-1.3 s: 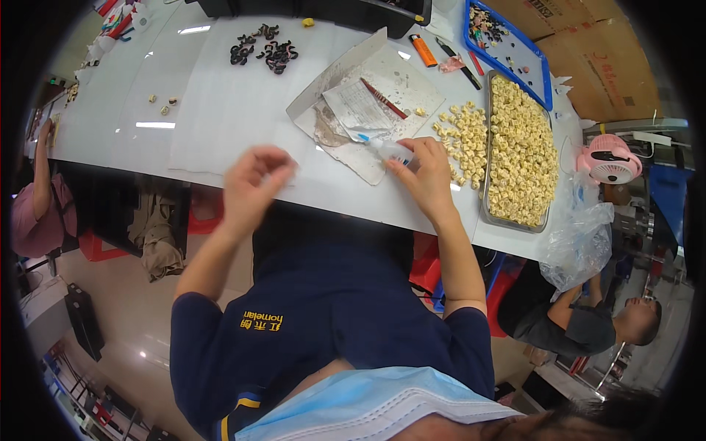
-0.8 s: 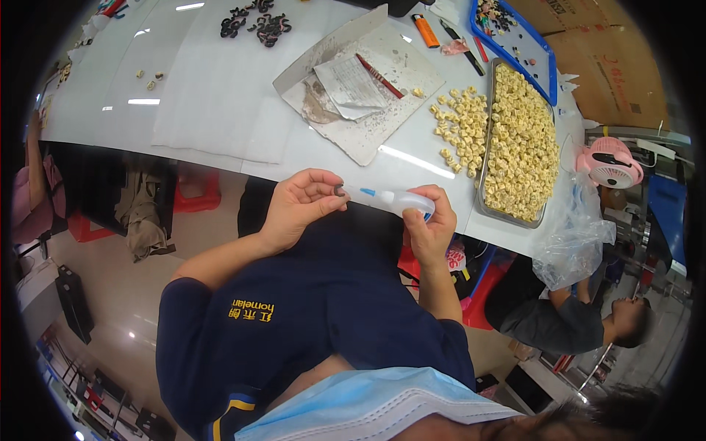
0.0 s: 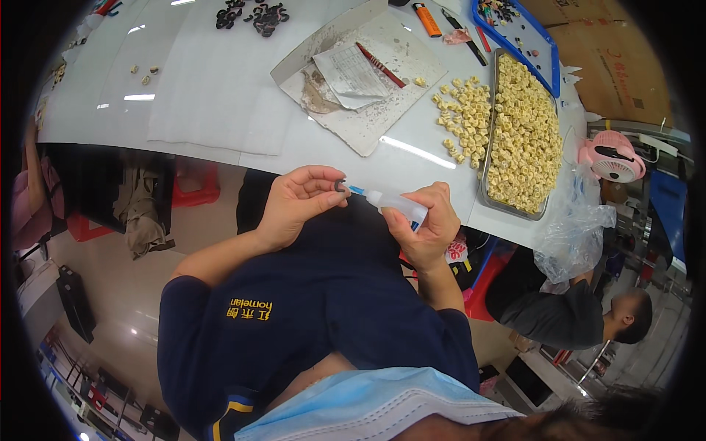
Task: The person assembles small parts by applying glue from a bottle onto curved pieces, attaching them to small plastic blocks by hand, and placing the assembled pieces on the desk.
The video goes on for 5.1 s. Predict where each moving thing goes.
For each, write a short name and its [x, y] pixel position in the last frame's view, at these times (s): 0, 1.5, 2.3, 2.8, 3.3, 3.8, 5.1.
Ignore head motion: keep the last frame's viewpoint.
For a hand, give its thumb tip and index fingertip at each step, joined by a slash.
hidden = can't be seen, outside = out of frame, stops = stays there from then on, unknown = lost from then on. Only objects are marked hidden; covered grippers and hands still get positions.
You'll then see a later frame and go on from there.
glue bottle with blue nozzle: [399, 207] [402, 210] [383, 118] stops
dark curved piece: hidden [343, 183] [328, 175] [336, 184] [365, 191] [363, 205] [373, 198]
small cream plastic block: [420, 82] [420, 82] [420, 82] [415, 87] [370, 194] [361, 207] [366, 200]
right hand: [384, 208]/[406, 200] [386, 213]/[407, 206] [410, 114]/[417, 108] [418, 98]/[419, 91] [369, 197]/[373, 174] [358, 206]/[358, 186] [367, 205]/[371, 187]

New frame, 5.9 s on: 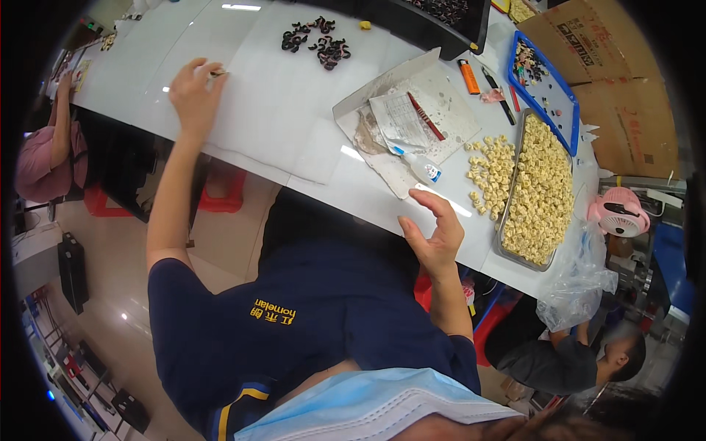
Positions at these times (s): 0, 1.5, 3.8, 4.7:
glue bottle with blue nozzle: [422, 168] [425, 182] [435, 255] [415, 170]
dark curved piece: [217, 73] [216, 39] stops
small cream plastic block: [216, 75] [215, 40] stops
dark curved piece: hidden hidden [383, 220] [368, 208]
left hand: [221, 74]/[217, 64] [342, 169]/[349, 154] [375, 229]/[382, 209] [361, 217]/[369, 199]
right hand: [402, 218]/[421, 194] [419, 188]/[435, 177] [420, 253]/[436, 250] [445, 162]/[454, 158]

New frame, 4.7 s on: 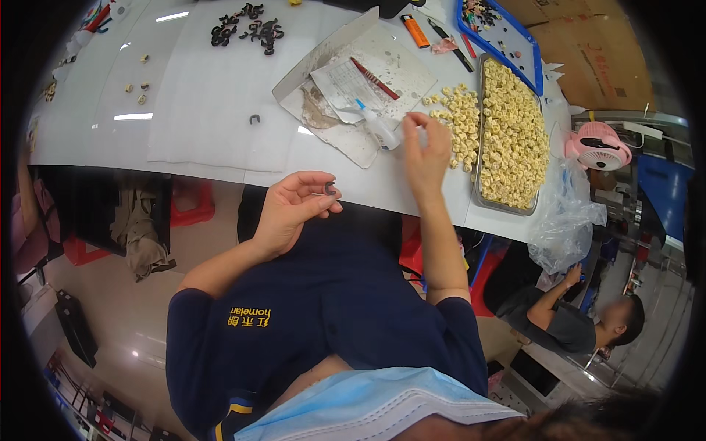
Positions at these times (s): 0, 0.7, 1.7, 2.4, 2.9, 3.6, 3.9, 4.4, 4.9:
glue bottle with blue nozzle: [381, 130] [381, 130] [381, 130] [381, 130] [381, 130] [381, 130] [381, 130] [374, 134] [419, 185]
dark curved piece: [330, 189] [351, 197] [358, 226] [371, 215] [367, 201] [192, 120] [142, 101] stops
small cream plastic block: [427, 100] hidden [370, 228] [381, 222] [371, 208] [188, 122] [141, 103] stops
dark curved piece: [255, 118] [255, 118] [255, 118] [255, 118] [255, 118] [255, 118] [255, 118] [300, 154] [350, 195]
left hand: [326, 199]/[330, 178] [344, 203]/[352, 186] [359, 230]/[366, 222] [373, 223]/[381, 214] [362, 196]/[381, 206] [159, 95]/[152, 87] [222, 107]/[226, 94] [286, 154]/[291, 141] [342, 188]/[352, 186]
right hand: [404, 122]/[412, 116] [384, 191]/[382, 177] [364, 233]/[369, 215] [370, 236]/[380, 215] [378, 212]/[386, 199] [383, 193]/[395, 174] [385, 185]/[390, 176] [364, 149]/[383, 130] [408, 189]/[417, 180]

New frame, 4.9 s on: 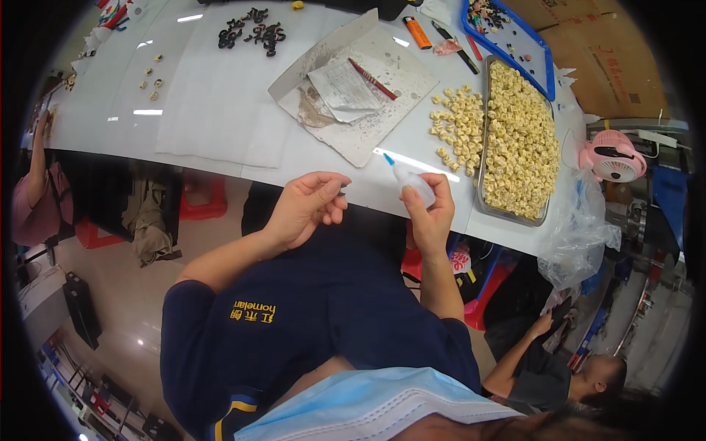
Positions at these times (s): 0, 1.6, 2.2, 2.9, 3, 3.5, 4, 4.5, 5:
glue bottle with blue nozzle: [414, 186] [403, 215] [401, 220] [383, 131] [376, 133] [387, 129] stops
dark curved piece: [341, 193] hidden [339, 198] [325, 188] [323, 187] [328, 191] [348, 196] [350, 218] [351, 230]
small cream plastic block: hidden hidden hidden hidden hidden [439, 110] [366, 205] [353, 221] [353, 233]
right hand: [403, 191]/[414, 182] [386, 212]/[403, 205] [386, 217]/[402, 210] [382, 140]/[393, 136] [386, 139]/[397, 133] [435, 116]/[442, 108] [363, 209]/[373, 193] [349, 228]/[363, 209] [343, 251]/[359, 229]

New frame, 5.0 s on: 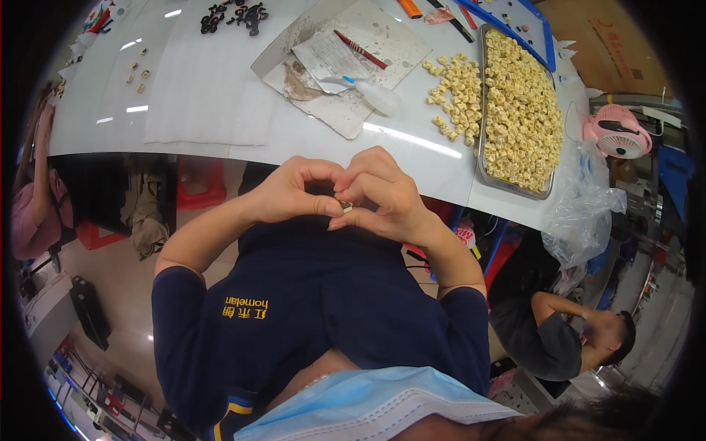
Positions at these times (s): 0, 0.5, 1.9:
dark curved piece: [344, 205] [347, 177] [144, 72]
small cream plastic block: [347, 208] [347, 184] [143, 74]
left hand: [339, 215]/[348, 200] [340, 173]/[364, 180] [233, 19]/[231, 14]
right hand: [335, 227]/[350, 202] [355, 192]/[364, 173] [364, 161]/[369, 147]

